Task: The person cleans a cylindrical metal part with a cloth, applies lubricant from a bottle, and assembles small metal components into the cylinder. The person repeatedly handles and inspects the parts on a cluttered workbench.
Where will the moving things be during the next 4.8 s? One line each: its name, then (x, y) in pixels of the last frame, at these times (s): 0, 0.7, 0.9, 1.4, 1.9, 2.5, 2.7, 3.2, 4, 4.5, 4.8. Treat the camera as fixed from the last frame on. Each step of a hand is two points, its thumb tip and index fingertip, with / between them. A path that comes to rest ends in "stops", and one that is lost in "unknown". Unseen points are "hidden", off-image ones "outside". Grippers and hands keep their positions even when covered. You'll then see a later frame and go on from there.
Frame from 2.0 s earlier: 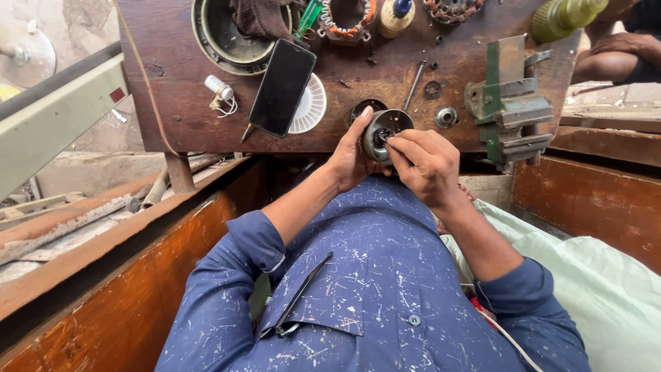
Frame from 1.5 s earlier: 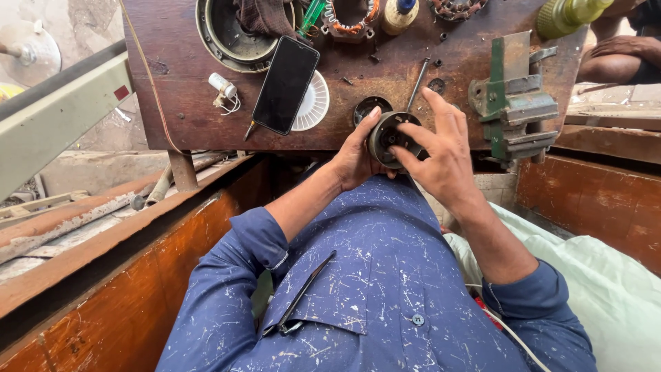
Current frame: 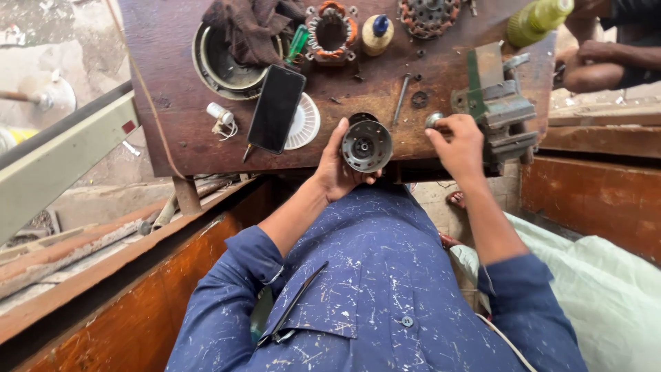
grey metal motor end cover: (367, 146) (382, 150) (382, 150) (382, 154) (395, 141) (398, 140) (398, 142) (430, 130) stops
black metal motor end cover: (362, 120) (362, 120) (362, 120) (362, 120) (362, 120) (362, 120) (362, 120) (362, 120) (354, 129) (355, 133) (346, 144)
small silver bushing retainer: (435, 121) (378, 151) (378, 152) (379, 152) (394, 139) (395, 141) (397, 144) (428, 130) stops
small silver bushing retainer: hidden hidden hidden hidden hidden hidden (361, 128) (361, 128) (373, 114) (380, 106) (376, 102)
left hand: (341, 119)/(382, 141) (360, 123)/(393, 139) (360, 123)/(393, 140) (362, 123)/(398, 138) (379, 132)/(387, 132) (391, 143)/(387, 132) (392, 142)/(388, 132) (379, 156)/(356, 131) (357, 151)/(332, 115) (363, 160)/(332, 117) (358, 166)/(323, 128)
right hand: (427, 132)/(436, 123) (386, 169)/(385, 152) (384, 169)/(383, 152) (389, 164)/(393, 145) (404, 146)/(410, 125) (402, 143)/(412, 123) (405, 142)/(413, 124) (436, 133)/(440, 126) (350, 141)/(351, 142) (381, 116)/(386, 110) (384, 108)/(390, 101)

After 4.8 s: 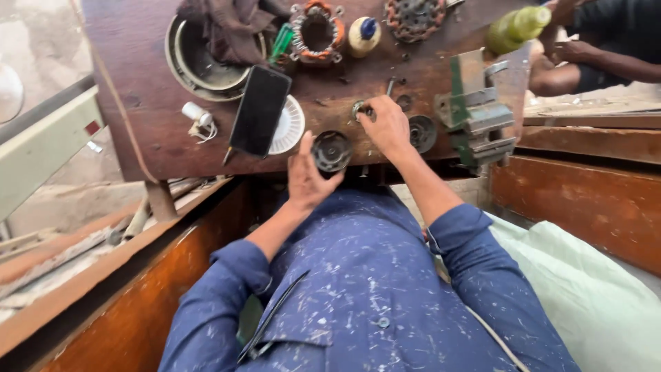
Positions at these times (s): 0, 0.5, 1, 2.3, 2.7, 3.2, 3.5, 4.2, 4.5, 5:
black metal motor end cover: (330, 151) (343, 150) (347, 147) (361, 148) (358, 149) (322, 146) (327, 142) (337, 144) (339, 147) (311, 170)
small silver bushing retainer: (362, 110) (355, 114) (355, 114) (355, 114) (355, 114) (356, 113) (360, 116) (357, 126) (355, 131) (353, 137)
dark flat washer: (404, 102) (392, 117) hidden hidden hidden hidden hidden hidden hidden hidden
left hand: (342, 172)/(308, 134) (351, 168)/(321, 127) (354, 170)/(328, 126) (354, 150)/(354, 135) (352, 151)/(352, 139) (305, 145)/(316, 138) (301, 136)/(324, 134) (315, 133)/(332, 130) (317, 133)/(338, 133) (290, 157)/(311, 158)
right hand: (367, 115)/(373, 108) (393, 109)/(401, 101) (362, 139)/(362, 132) (367, 145)/(368, 129) (362, 146)/(363, 131) (356, 126)/(360, 116) (360, 128)/(367, 119) (349, 155)/(350, 127) (341, 154)/(342, 130) (356, 146)/(360, 130)

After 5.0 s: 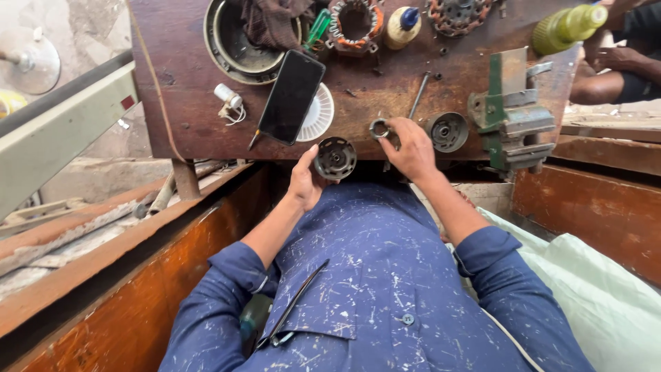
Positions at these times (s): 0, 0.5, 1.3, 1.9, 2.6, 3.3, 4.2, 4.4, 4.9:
black metal motor end cover: (335, 158) (346, 155) (368, 135) (381, 131) (383, 131) (384, 134) (395, 110) stops
small silver bushing retainer: (380, 128) (409, 70) (383, 119) (373, 133) (378, 130) (384, 135) (395, 111) stops
brown cloth rag: (273, 21) (273, 21) (273, 21) (273, 21) (273, 21) (273, 21) outside outside outside
left hand: (314, 143)/(335, 146) (323, 143)/(340, 146) (341, 130)/(355, 128) (354, 126)/(369, 127) (356, 127)/(370, 127) (378, 136)/(379, 124) outside outside outside
right hand: (382, 137)/(388, 121) (389, 128)/(387, 117) (386, 131)/(388, 121) (375, 146)/(375, 135) (381, 136)/(393, 120) (398, 130)/(404, 113) outside outside (282, 2)/outside

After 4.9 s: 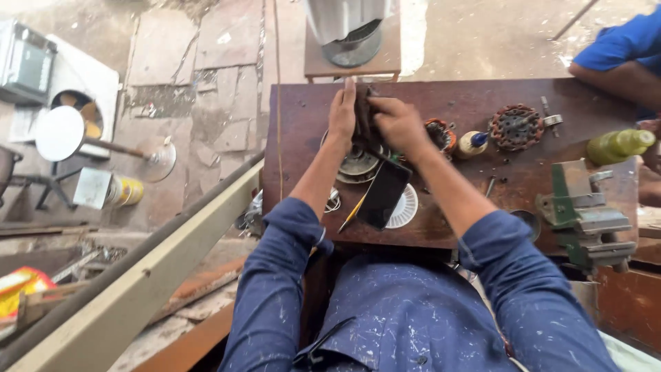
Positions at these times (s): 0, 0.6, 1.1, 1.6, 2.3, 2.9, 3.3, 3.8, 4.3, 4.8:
brown cloth rag: (365, 116) (381, 97) (375, 106) (349, 111) (362, 133) stops
green plastic bottle: (610, 148) (610, 148) (610, 148) (610, 148) (622, 130) (541, 260) (535, 269) (535, 269) (526, 276) (505, 256)
yellow-green bottle cap: (637, 142) (637, 142) (637, 142) (637, 142) (609, 207) (581, 269) (625, 185) (574, 177) (535, 183) (535, 183)
left hand: (357, 80)/(369, 94) (355, 91)/(393, 95) (370, 106)/(360, 88) (333, 100)/(337, 103) (434, 163)/(427, 143) (513, 224)/(543, 241) (514, 232)/(547, 251) (510, 236)/(538, 239) (535, 269)/(523, 251) (508, 240)/(500, 224)
right hand: (371, 122)/(362, 108) (388, 71)/(388, 72) (393, 88)/(376, 85) (350, 133)/(360, 136) (603, 123)/(635, 102) (566, 283)/(573, 259) (615, 202)/(643, 173) (579, 199)/(570, 192) (507, 235)/(494, 235) (505, 232)/(489, 230)

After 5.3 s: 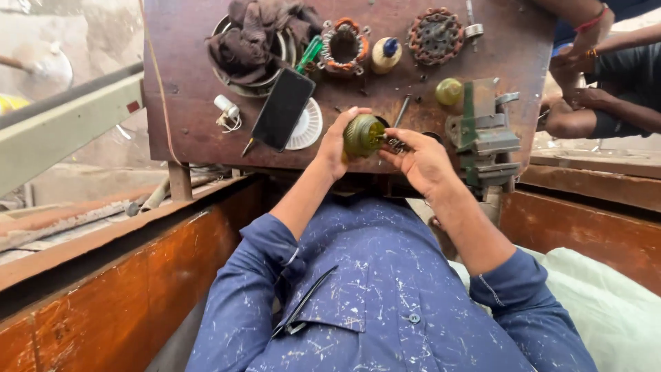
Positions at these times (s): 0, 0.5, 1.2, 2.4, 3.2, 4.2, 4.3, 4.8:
black metal motor end cover: (380, 123) (380, 123) (380, 123) (380, 123) (377, 138) (368, 143) (369, 141) (368, 135)
small silver bushing retainer: (377, 127) (377, 127) (377, 127) (377, 127) (378, 137) (367, 143) (368, 142) (368, 135)
green plastic bottle: (364, 135) (357, 112) (355, 103) (348, 100) stops
bunch of small screws: (396, 146) (398, 107) (384, 97) hidden (405, 91) stops
left hand: (352, 113)/(366, 114) (345, 97)/(365, 97) (366, 105)/(349, 88) (355, 98)/(327, 89) (372, 146)/(355, 138) (368, 140)/(366, 130) (369, 140)/(367, 129) (369, 133)/(371, 120)
right hand: (402, 135)/(389, 136) (402, 95)/(388, 98) (381, 89)/(370, 90) (397, 95)/(394, 90) (392, 128)/(392, 117) (412, 98)/(418, 93) (411, 99)/(418, 95) (423, 94)/(423, 88)

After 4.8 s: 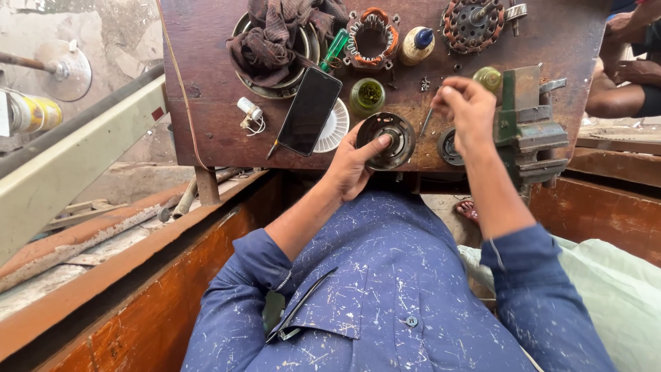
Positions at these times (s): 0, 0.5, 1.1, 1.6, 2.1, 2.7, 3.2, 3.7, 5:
black metal motor end cover: (385, 141) (384, 142) (387, 144) (389, 146) (401, 152) (396, 146) (404, 149) (414, 164) (434, 158)
small silver bushing retainer: (386, 139) hidden hidden hidden hidden hidden hidden (417, 166) (435, 155)
single small screw: (443, 92) (408, 144) (412, 147) (411, 147) (414, 149) (418, 151) hidden hidden hidden
left hand: (387, 138)/(389, 123) (387, 139)/(405, 126) (396, 143)/(409, 130) (389, 142)/(409, 133) (404, 149)/(432, 127) (400, 143)/(414, 134) (401, 146)/(426, 134) (426, 164)/(447, 137) (436, 157)/(440, 142)
right hand: (446, 89)/(446, 82) (414, 156)/(419, 143) (416, 157)/(421, 144) (417, 157)/(420, 143) (421, 164)/(424, 149) (424, 165)/(427, 152) (424, 164)/(428, 151) (446, 172)/(436, 165) (461, 167)/(454, 156)

